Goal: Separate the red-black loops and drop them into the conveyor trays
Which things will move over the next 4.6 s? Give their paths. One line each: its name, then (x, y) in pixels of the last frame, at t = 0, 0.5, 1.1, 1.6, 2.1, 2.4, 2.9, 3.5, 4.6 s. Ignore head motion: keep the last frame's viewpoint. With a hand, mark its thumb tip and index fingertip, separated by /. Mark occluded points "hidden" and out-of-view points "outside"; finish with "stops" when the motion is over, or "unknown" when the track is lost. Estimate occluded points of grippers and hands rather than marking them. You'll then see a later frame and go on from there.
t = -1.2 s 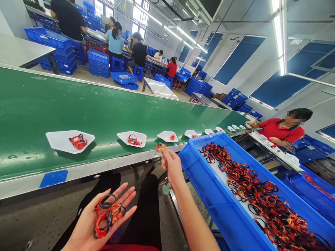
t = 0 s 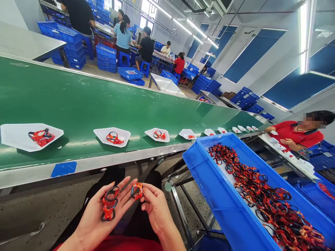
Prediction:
red-black loop: (137, 190) (139, 190) (177, 136) (167, 135) stops
red-black loop: hidden hidden hidden (116, 202) (127, 194) (126, 190) (122, 190) (131, 189) (146, 131)
small bunch of red-black loops: (110, 204) (110, 203) (110, 204) (112, 192) (114, 198) (115, 205) (117, 208) (113, 211) (115, 194)
left hand: (118, 185)/(127, 177) (118, 186)/(127, 178) (120, 187)/(126, 180) (117, 184)/(124, 179) (121, 187)/(122, 184) (126, 193)/(129, 189) (127, 192)/(130, 188) (126, 191)/(131, 191) (110, 181)/(123, 175)
right hand: (143, 188)/(140, 184) (142, 189)/(139, 185) (175, 137)/(176, 133) (118, 211)/(119, 202) (128, 205)/(128, 205) (131, 203)/(128, 202) (133, 201)/(136, 185) (134, 188)/(130, 188) (144, 171)/(141, 166)

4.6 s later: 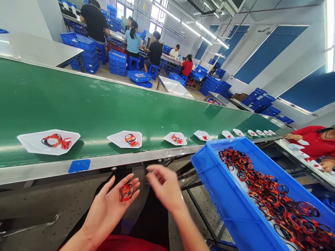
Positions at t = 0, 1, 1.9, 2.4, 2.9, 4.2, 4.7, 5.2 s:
small bunch of red-black loops: (126, 192) (143, 187) (194, 129) stops
bunch of red-black loops: hidden hidden hidden hidden hidden (268, 161) (145, 185) (149, 184)
left hand: (120, 179)/(132, 175) (136, 190)/(137, 184) unknown
right hand: (153, 172)/(150, 166) (150, 184)/(144, 187) (177, 150)/(178, 144) (247, 166)/(249, 157) (211, 156)/(214, 155) (272, 152)/(257, 149) (132, 198)/(144, 171) (147, 186)/(150, 171)

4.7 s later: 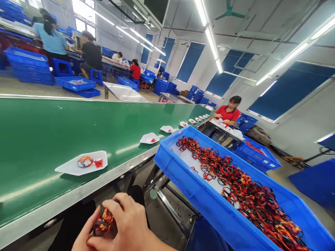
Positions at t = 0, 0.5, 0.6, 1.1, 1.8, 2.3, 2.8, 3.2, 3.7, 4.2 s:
bunch of red-black loops: (105, 221) (110, 217) (110, 217) (114, 218) (107, 222) (106, 224) (94, 229) (89, 230) (72, 238) (54, 245)
red-black loop: hidden hidden hidden hidden hidden (111, 196) (125, 190) (122, 193) (87, 210) hidden
left hand: (99, 209)/(109, 209) (108, 207)/(111, 206) (108, 206)/(112, 205) (110, 211)/(114, 210) (106, 217)/(110, 208) (105, 217)/(106, 211) (94, 220)/(94, 210) (88, 222)/(89, 211) (71, 229)/(74, 214) (49, 237)/(56, 221)
right hand: (88, 250)/(100, 205) (108, 221)/(106, 202) (108, 221)/(107, 200) (112, 222)/(120, 189) (114, 218)/(119, 192) (124, 201)/(126, 185) (136, 189)/(129, 191) (130, 194)/(131, 199) (114, 194)/(117, 206) (67, 193)/(58, 188)

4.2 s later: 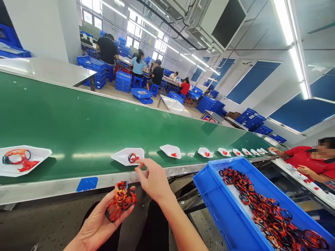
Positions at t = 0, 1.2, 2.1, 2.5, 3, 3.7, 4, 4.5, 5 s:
bunch of red-black loops: (120, 200) (125, 202) (127, 199) (127, 204) (130, 201) (129, 201) (130, 202) (129, 207) (131, 203)
red-black loop: hidden (133, 190) (101, 152) stops
red-black loop: hidden hidden hidden (134, 195) (154, 183) (164, 152) stops
red-black loop: hidden hidden hidden hidden hidden hidden hidden (163, 185) (172, 171)
left hand: (121, 193)/(123, 184) (127, 193)/(130, 184) (127, 189)/(129, 183) (128, 188)/(133, 183) (131, 189)/(133, 183) (133, 189)/(133, 180) (134, 191)/(133, 181) (137, 194)/(136, 186) (137, 191)/(138, 183)
right hand: (138, 169)/(135, 162) (132, 205)/(133, 201) (134, 185)/(133, 181) (135, 203)/(134, 199) (154, 190)/(150, 190) (167, 160)/(168, 153) (139, 210)/(136, 203) (165, 191)/(159, 193) (174, 173)/(169, 175)

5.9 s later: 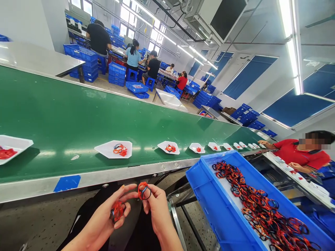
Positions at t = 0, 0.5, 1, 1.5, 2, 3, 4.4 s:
bunch of red-black loops: (118, 211) (121, 207) (120, 213) (121, 211) (122, 202) (142, 198) (139, 199)
red-black loop: (143, 190) (141, 196) (129, 198) (146, 181) (182, 147) stops
left hand: (126, 187)/(135, 184) (137, 199)/(137, 186) (131, 194)/(136, 190) (131, 194)/(135, 188) (125, 189)/(130, 186) (127, 190)/(136, 186) (138, 203)/(137, 189)
right hand: (144, 186)/(139, 190) (142, 190)/(138, 195) (137, 199)/(131, 200) (147, 184)/(145, 183) (147, 184)/(145, 179) (143, 196)/(139, 200) (139, 197)/(136, 205)

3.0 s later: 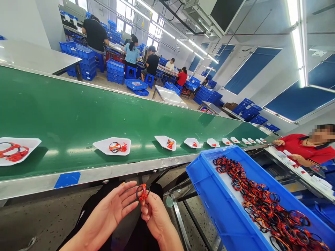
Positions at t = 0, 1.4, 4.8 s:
bunch of red-black loops: (142, 194) (139, 194) (126, 143)
left hand: (127, 186)/(135, 182) (137, 198)/(137, 185) (110, 217)/(129, 221)
right hand: (144, 192)/(140, 196) (139, 193)/(137, 201) outside/(97, 246)

